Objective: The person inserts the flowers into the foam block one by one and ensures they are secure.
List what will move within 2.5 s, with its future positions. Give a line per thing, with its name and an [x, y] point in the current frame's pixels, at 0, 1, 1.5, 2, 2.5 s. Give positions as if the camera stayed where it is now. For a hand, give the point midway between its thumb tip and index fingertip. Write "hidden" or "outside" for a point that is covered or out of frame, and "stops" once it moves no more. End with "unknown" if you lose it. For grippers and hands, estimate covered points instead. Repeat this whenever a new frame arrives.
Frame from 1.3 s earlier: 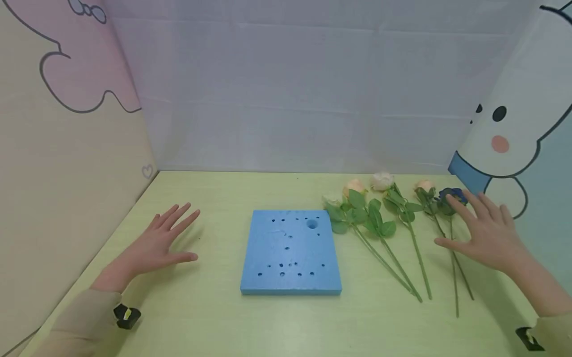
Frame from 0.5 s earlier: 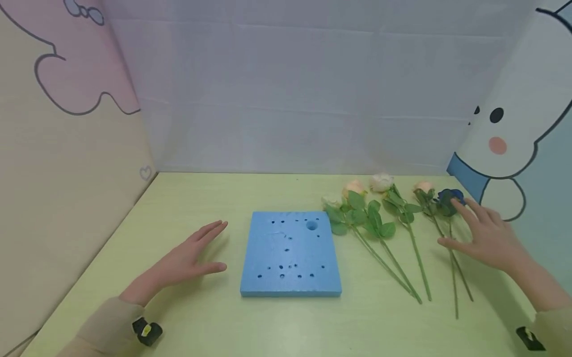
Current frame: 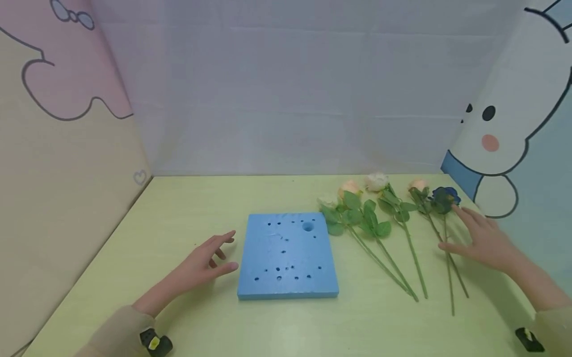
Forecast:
blue rose: [445, 232] [445, 232] [444, 233] [443, 232] [446, 220]
left hand: [235, 248] [246, 262] stops
right hand: [445, 224] [442, 238] [443, 237] [442, 235] [440, 225]

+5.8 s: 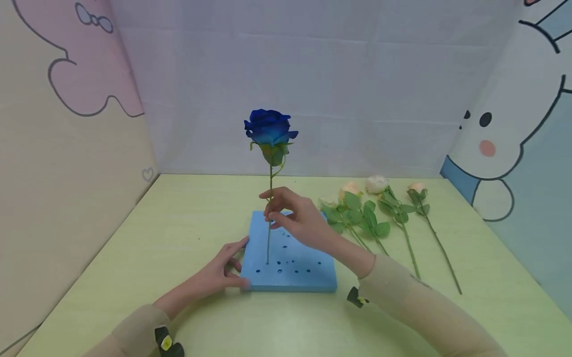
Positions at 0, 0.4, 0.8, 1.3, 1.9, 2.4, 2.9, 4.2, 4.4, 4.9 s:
blue rose: [271, 180] [265, 183] [261, 186] [263, 188] [263, 188] [264, 188] [262, 190] stops
right hand: [263, 207] [259, 210] [257, 215] [259, 216] [259, 217] [259, 218] [258, 219] [255, 218] [258, 218] [299, 207]

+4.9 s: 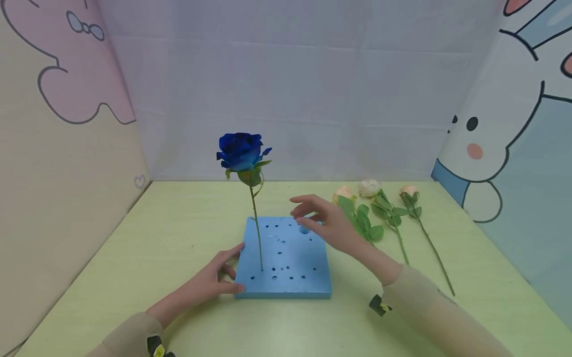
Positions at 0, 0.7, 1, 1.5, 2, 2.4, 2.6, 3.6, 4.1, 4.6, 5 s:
peach rose with dark stem: [424, 231] [424, 231] [424, 231] [424, 231] [424, 231] [424, 231] [424, 231] [416, 234] [405, 220] [378, 201] [354, 183]
right hand: [293, 211] [376, 199] [397, 199] [410, 206] [423, 219] [425, 233] [423, 235] [418, 238] [411, 230] [387, 217] [362, 210]

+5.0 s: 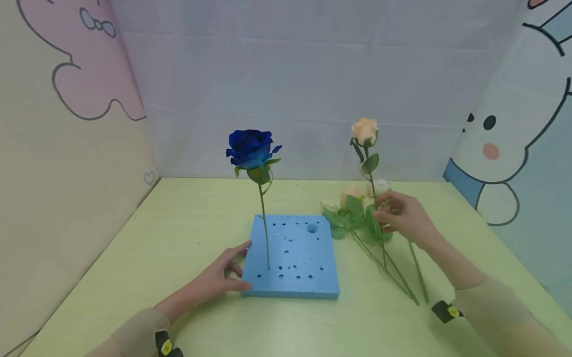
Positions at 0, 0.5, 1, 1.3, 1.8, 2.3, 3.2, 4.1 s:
peach rose with dark stem: [373, 185] [336, 176] [311, 176] [302, 177] [294, 183] [291, 186] [292, 186] [287, 191]
right hand: [372, 210] [331, 210] [304, 211] [294, 211] [285, 217] [281, 217] [285, 224] [283, 227]

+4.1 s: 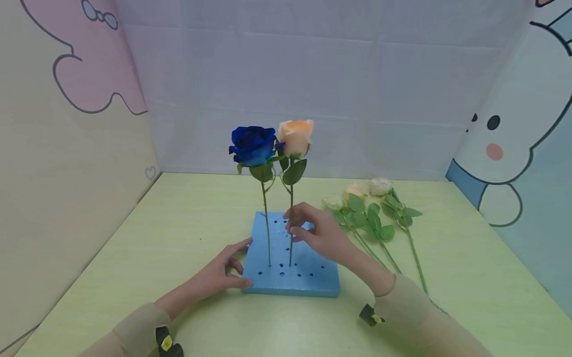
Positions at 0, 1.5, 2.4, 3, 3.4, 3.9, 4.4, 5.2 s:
peach rose with dark stem: [291, 190] [300, 200] [295, 198] [293, 194] stops
right hand: [285, 225] [293, 237] [288, 235] [285, 231] [294, 224] [329, 216] [372, 206] [405, 215]

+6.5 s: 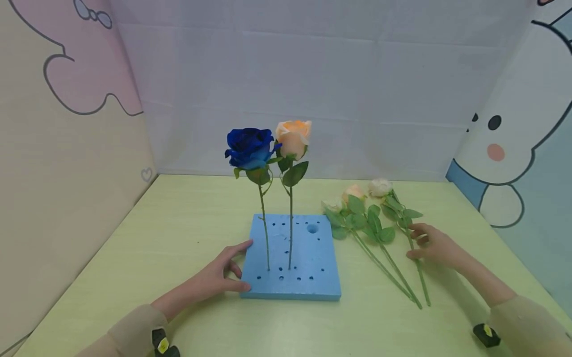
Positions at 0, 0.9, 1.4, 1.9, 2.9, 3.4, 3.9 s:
white rose with leafy stem: [408, 233] [403, 234] [402, 234] [405, 223] [387, 174] [355, 176] [338, 178]
right hand: [407, 241] [406, 244] [405, 243] [408, 235] [372, 210] [338, 220] [323, 223]

